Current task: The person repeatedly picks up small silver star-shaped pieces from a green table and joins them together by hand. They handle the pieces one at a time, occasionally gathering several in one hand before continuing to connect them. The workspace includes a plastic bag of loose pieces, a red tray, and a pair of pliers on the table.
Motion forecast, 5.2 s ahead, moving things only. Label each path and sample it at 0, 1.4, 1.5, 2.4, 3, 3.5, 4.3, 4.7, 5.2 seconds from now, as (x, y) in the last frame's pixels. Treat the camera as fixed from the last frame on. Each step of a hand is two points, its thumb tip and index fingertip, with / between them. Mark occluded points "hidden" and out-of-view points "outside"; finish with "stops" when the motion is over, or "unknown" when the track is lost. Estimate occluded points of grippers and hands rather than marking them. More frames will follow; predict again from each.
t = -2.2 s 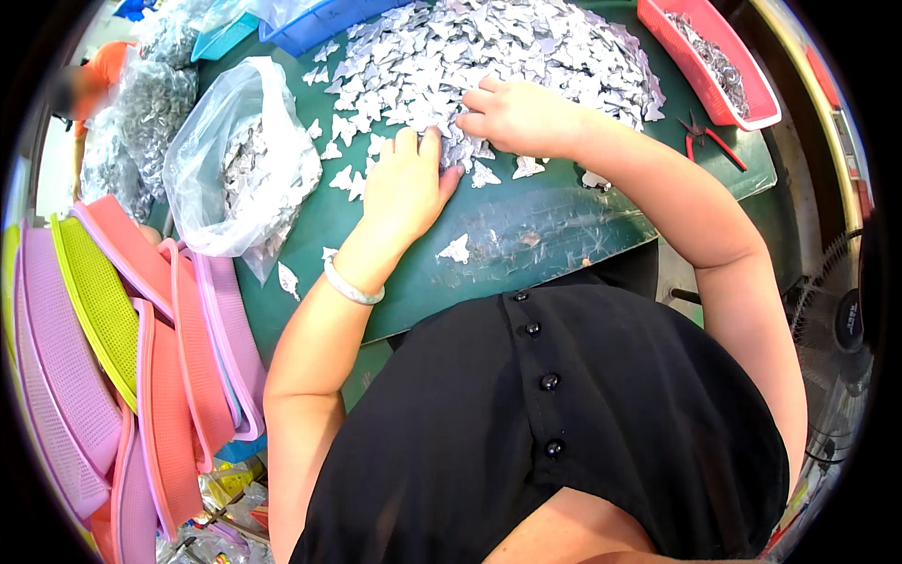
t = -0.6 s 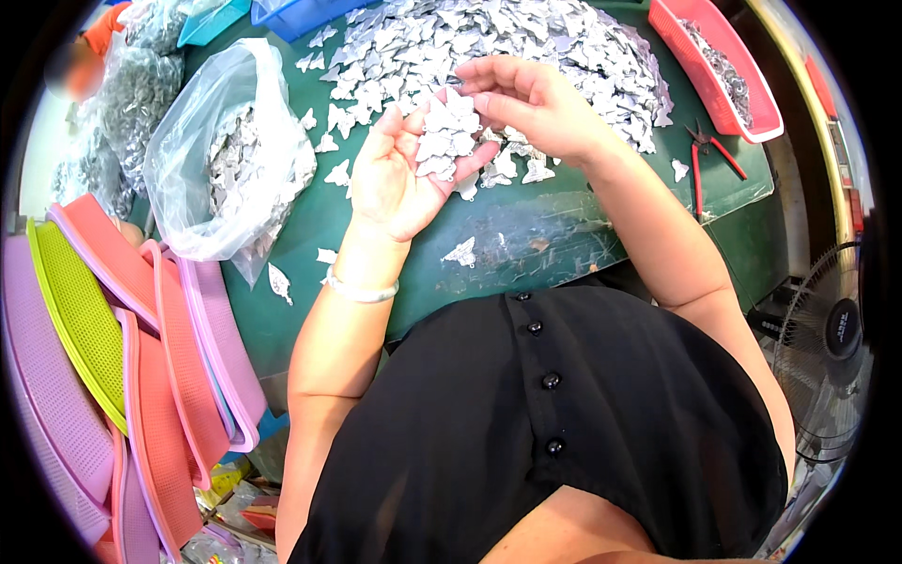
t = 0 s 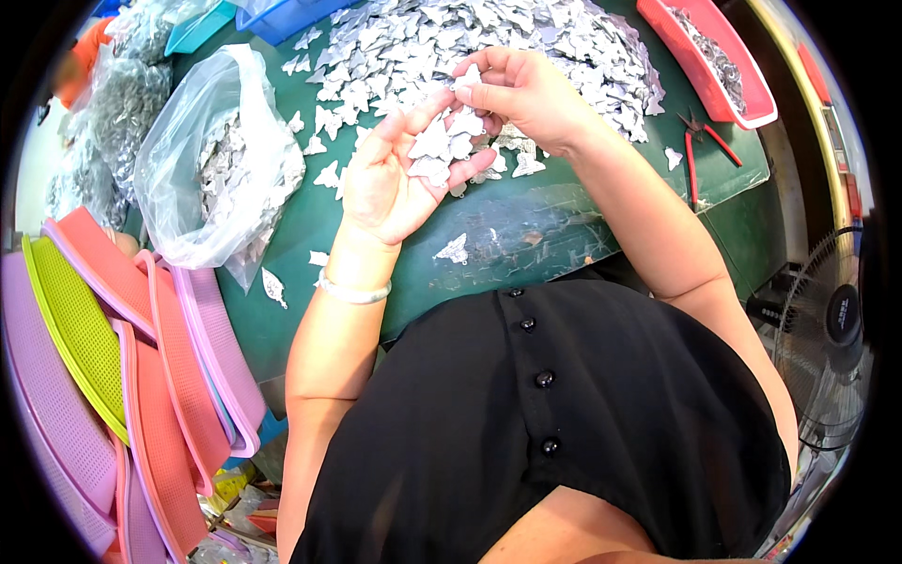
handful of silver star-shaped pieces: (444, 142) (443, 163) (443, 163) (452, 169) (452, 154) (447, 151) (452, 147) (450, 149) (408, 149)
left hand: (395, 107)/(454, 94) (431, 128)/(476, 127) (432, 131)/(476, 124) (426, 116)/(481, 128) (438, 170)/(468, 112) (427, 172)/(458, 103) (407, 109)/(464, 109) (410, 108)/(465, 104) (380, 110)/(416, 103)
right hand: (460, 93)/(456, 81) (469, 97)/(474, 113) (468, 98)/(472, 113) (465, 151)/(446, 123) (485, 101)/(469, 96) (487, 147)/(474, 131) (454, 123)/(452, 128) (483, 82)/(467, 94) (437, 75)/(405, 79)

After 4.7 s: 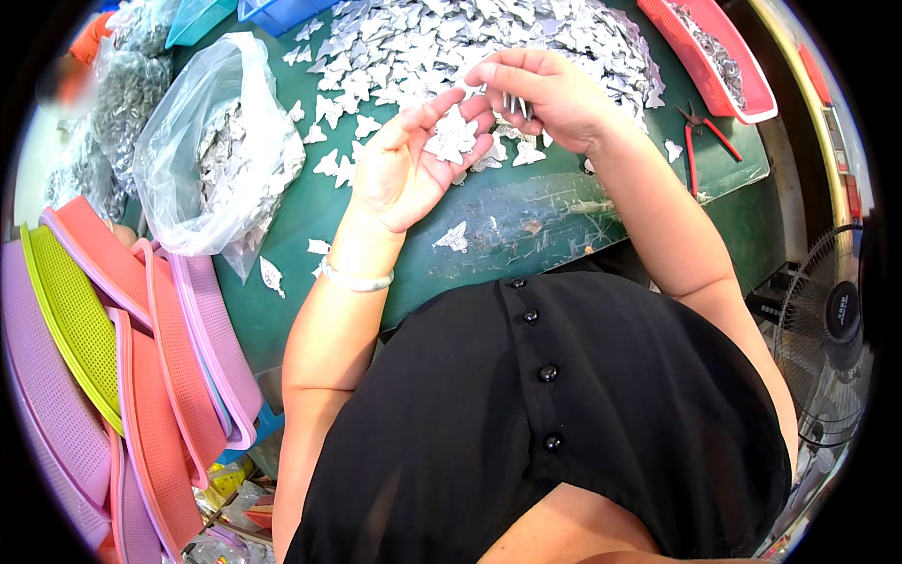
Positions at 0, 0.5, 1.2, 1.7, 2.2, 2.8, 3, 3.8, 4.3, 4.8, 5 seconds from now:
handful of silver star-shaped pieces: (451, 137) (409, 137) hidden hidden hidden hidden hidden hidden hidden hidden hidden
handful of silver star-shaped pieces: hidden hidden hidden hidden hidden (409, 114) (412, 116) (421, 137) stops
small bunch of silver star-shaped pieces: hidden hidden hidden hidden hidden (484, 78) (479, 86) (448, 93) (456, 91) (460, 97) (461, 98)
left hand: (412, 96)/(466, 93) (381, 98)/(417, 91) (265, 95)/(249, 61) (502, 137)/(479, 81) (460, 113)/(460, 99) (371, 93)/(415, 81) (362, 92)/(421, 75) (353, 99)/(436, 82) (407, 152)/(433, 80) (391, 107)/(430, 83) (394, 124)/(435, 78)
right hand: (484, 70)/(468, 83) (439, 61)/(407, 66) (521, 108)/(493, 50) (539, 83)/(513, 63) (536, 69)/(518, 54) (485, 54)/(470, 52) (479, 51)/(462, 56) (437, 111)/(432, 82) (455, 101)/(443, 78) (450, 148)/(425, 90) (447, 139)/(428, 90)

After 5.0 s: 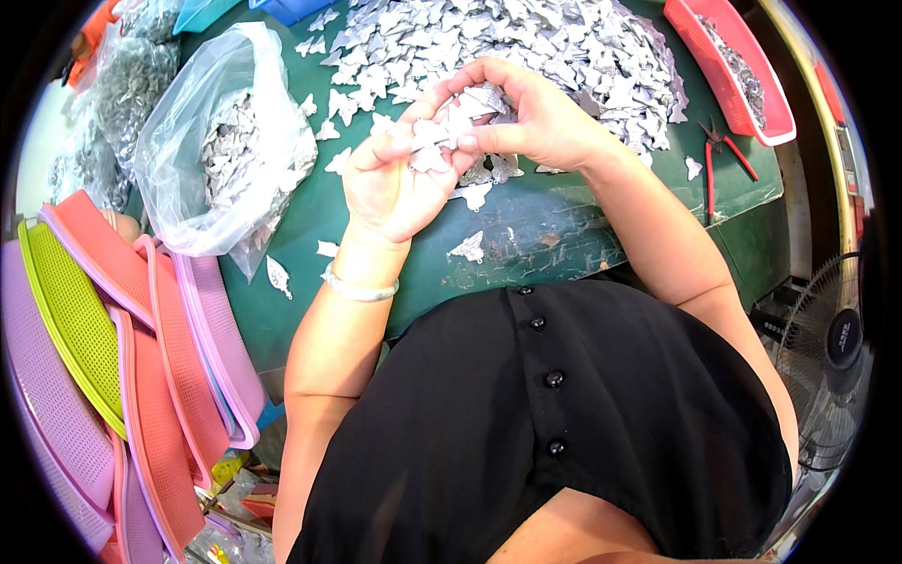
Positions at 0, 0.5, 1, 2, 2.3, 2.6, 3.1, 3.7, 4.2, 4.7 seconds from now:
handful of silver star-shaped pieces: (438, 138) (435, 136) (434, 133) (414, 134) (432, 143) (438, 142) (432, 149) (452, 146) stops
small bunch of silver star-shaped pieces: (483, 103) (481, 104) (483, 103) (496, 101) (495, 117) (500, 112) (480, 89) (474, 74) (470, 80) (460, 93)
left hand: (414, 128)/(457, 80) (414, 133)/(456, 85) (368, 100)/(456, 83) (367, 101)/(424, 90) (411, 112)/(444, 101) (421, 114)/(452, 96) (413, 117)/(454, 107) (423, 111)/(457, 97) (411, 112)/(450, 107) (409, 105)/(452, 105)
right hand: (468, 145)/(449, 92) (464, 129)/(449, 99) (462, 119)/(457, 97) (503, 61)/(467, 68) (505, 115)/(454, 87) (511, 114)/(463, 85) (484, 73)/(459, 44) (482, 68)/(455, 37) (488, 55)/(443, 37) (475, 68)/(434, 40)

